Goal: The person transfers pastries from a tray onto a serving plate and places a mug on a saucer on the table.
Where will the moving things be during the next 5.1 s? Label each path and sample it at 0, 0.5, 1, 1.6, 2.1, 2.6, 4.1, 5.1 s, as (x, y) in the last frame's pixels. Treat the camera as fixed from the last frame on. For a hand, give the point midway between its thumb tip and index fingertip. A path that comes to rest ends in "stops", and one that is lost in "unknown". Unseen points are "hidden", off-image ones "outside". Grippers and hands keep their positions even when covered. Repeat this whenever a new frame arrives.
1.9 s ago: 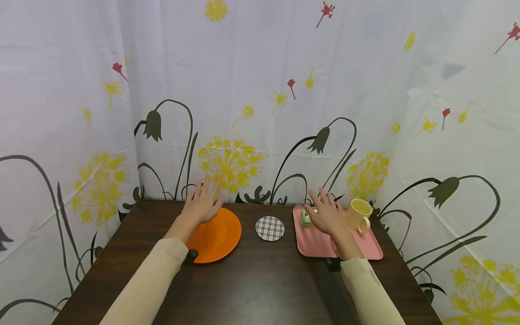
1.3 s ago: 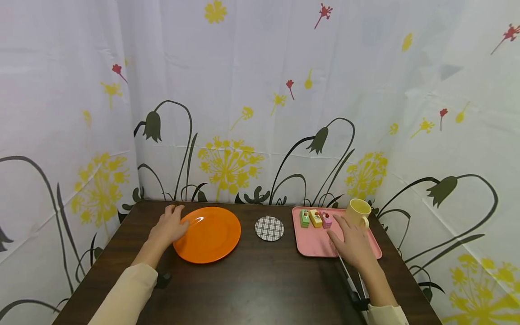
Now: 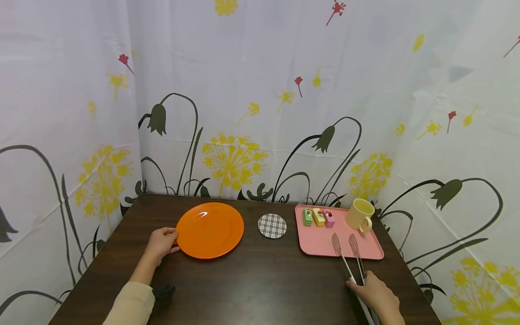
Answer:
metal serving tongs: (354, 267) (347, 265) (334, 258) (321, 249) (317, 245) (317, 242) (305, 237) (255, 245)
green cake slice: (307, 217) (307, 217) (307, 217) (307, 217) (307, 217) (308, 216) (292, 207) (235, 214)
right hand: (344, 279) (341, 275) (324, 262) (311, 257) (307, 251) (309, 251) (296, 243) (247, 248)

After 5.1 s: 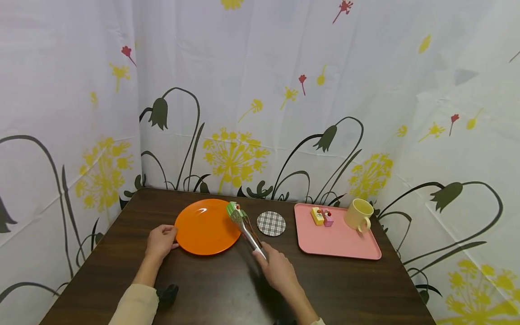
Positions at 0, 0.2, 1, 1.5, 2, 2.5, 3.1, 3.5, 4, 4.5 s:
metal serving tongs: (254, 242) (244, 245) (224, 250) (222, 251) (221, 250) (227, 249) (263, 238) (289, 232) (309, 239) (325, 245)
green cake slice: (235, 211) (222, 214) (200, 225) stops
right hand: (246, 246) (237, 248) (220, 257) (220, 259) (219, 258) (222, 255) (253, 241) (282, 237) (301, 242) (317, 252)

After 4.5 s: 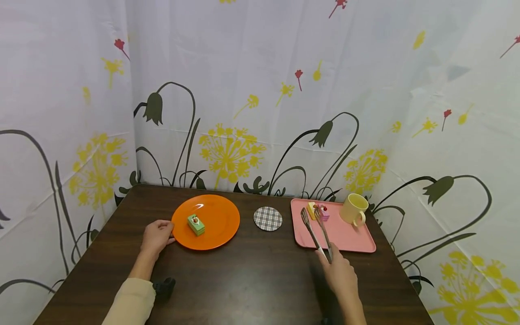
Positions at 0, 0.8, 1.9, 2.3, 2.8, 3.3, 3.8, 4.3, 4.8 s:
metal serving tongs: (321, 239) (325, 244) (323, 238) (324, 238) (323, 237) (320, 234) (309, 230) (289, 227) (264, 233)
yellow cake slice: (312, 210) (312, 210) (313, 210) (313, 209) (311, 207) (310, 200) (300, 195) (278, 192) (249, 195)
right hand: (313, 246) (317, 253) (315, 245) (315, 243) (312, 242) (309, 237) (296, 236) (280, 233) (254, 237)

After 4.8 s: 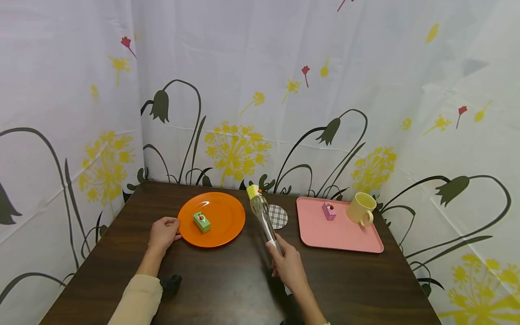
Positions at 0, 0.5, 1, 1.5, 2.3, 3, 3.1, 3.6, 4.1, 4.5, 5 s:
metal serving tongs: (269, 232) (248, 239) (240, 241) (234, 241) (235, 242) (272, 236) (281, 235) (318, 237) (337, 242) (344, 240) (342, 240)
yellow cake slice: (254, 193) (227, 204) (219, 211) (215, 215) stops
right hand: (259, 235) (242, 242) (234, 246) (230, 245) (231, 243) (264, 238) (273, 238) (310, 239) (327, 244) (332, 243) (332, 246)

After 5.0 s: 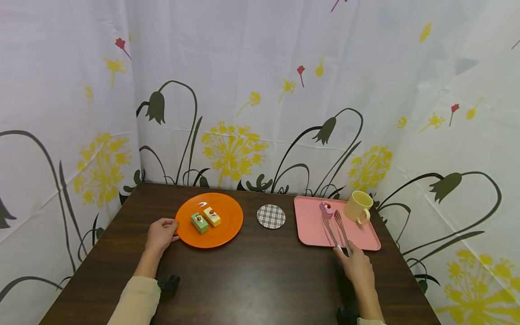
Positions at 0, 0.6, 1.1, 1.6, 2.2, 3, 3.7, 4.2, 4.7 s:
metal serving tongs: (340, 238) (338, 237) (338, 237) (336, 235) (323, 234) (289, 231) (259, 230) (246, 234) (243, 235)
pink cake slice: (327, 209) (327, 209) (328, 210) (327, 209) (310, 208) (270, 200) (240, 203) (224, 209) (222, 212)
right hand: (329, 244) (327, 244) (327, 243) (326, 241) (313, 243) (278, 239) (253, 238) (239, 239) (237, 241)

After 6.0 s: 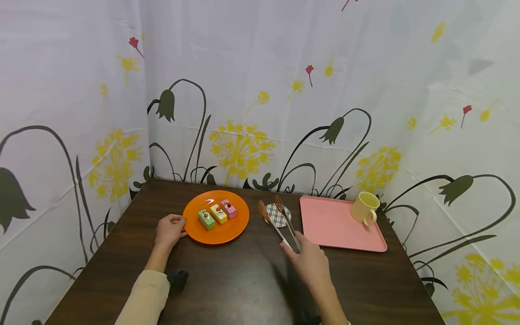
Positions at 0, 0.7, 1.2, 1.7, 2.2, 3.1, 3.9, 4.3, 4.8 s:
metal serving tongs: (284, 232) (331, 239) (350, 252) (351, 256) stops
left hand: (177, 217) (177, 217) (176, 217) (177, 217) (174, 215) (230, 188) (256, 203) (256, 206) (256, 209)
right hand: (278, 236) (325, 251) (341, 264) (344, 269) (344, 273) (365, 225) (367, 214) (362, 214) (355, 213)

